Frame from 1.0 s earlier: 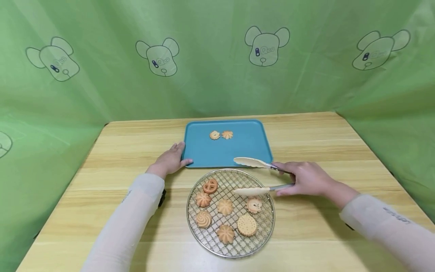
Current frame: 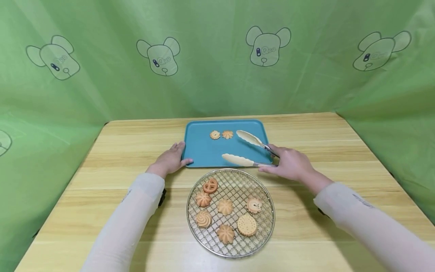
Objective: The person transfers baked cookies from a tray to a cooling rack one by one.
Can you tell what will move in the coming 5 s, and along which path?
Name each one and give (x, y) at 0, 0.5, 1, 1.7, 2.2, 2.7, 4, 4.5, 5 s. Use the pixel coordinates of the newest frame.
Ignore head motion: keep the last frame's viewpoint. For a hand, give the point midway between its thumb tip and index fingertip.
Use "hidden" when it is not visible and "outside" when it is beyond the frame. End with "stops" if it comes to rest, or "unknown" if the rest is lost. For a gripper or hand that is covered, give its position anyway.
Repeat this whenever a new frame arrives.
cream-tipped metal tongs: (259, 155) (253, 147) (250, 144) (248, 143) (247, 141) (248, 142) (261, 154) (265, 161) (265, 170)
ridged flower-shaped cookie: (228, 134) (228, 134) (228, 134) (228, 134) (228, 134) (230, 132) (232, 148) (231, 158) (230, 171)
right hand: (274, 156) (269, 147) (266, 144) (263, 143) (263, 142) (263, 142) (277, 156) (281, 163) (280, 170)

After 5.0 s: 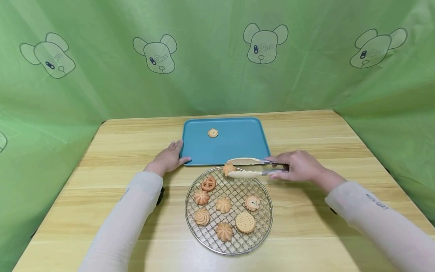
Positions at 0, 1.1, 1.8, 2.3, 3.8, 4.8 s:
cream-tipped metal tongs: (263, 168) (262, 173) (255, 169) (247, 161) (232, 144) (231, 140)
ridged flower-shaped cookie: (228, 169) (226, 182) stops
right hand: (278, 168) (274, 172) (268, 168) (262, 161) (248, 144) (246, 141)

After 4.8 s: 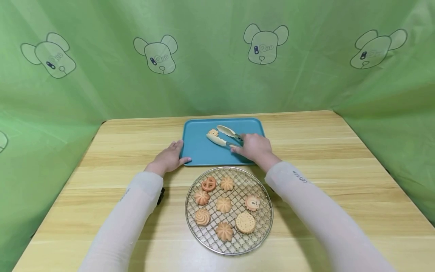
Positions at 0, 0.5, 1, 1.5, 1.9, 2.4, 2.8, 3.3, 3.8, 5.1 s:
cream-tipped metal tongs: (231, 141) (233, 140) (235, 140) (240, 142) (250, 146) (259, 155) (265, 159) (269, 167) (274, 169) (274, 168)
round scalloped cookie with dark speck: (213, 132) (214, 132) (215, 133) (216, 132) (221, 138) (226, 151) (232, 159) (234, 172) (240, 177) (245, 185)
right hand: (246, 142) (248, 142) (249, 142) (256, 144) (266, 149) (275, 157) (282, 161) (285, 167) (291, 169) (289, 168)

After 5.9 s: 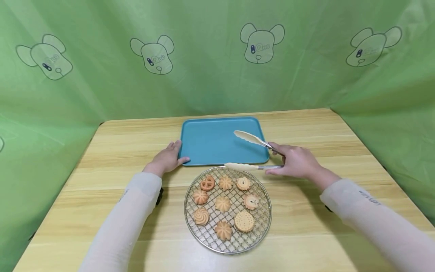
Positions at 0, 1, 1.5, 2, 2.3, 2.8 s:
cream-tipped metal tongs: (261, 156) (265, 137) (273, 132) (283, 131) (287, 130) hidden
right hand: (277, 156) (281, 139) (286, 138) (294, 136) (301, 135) unknown

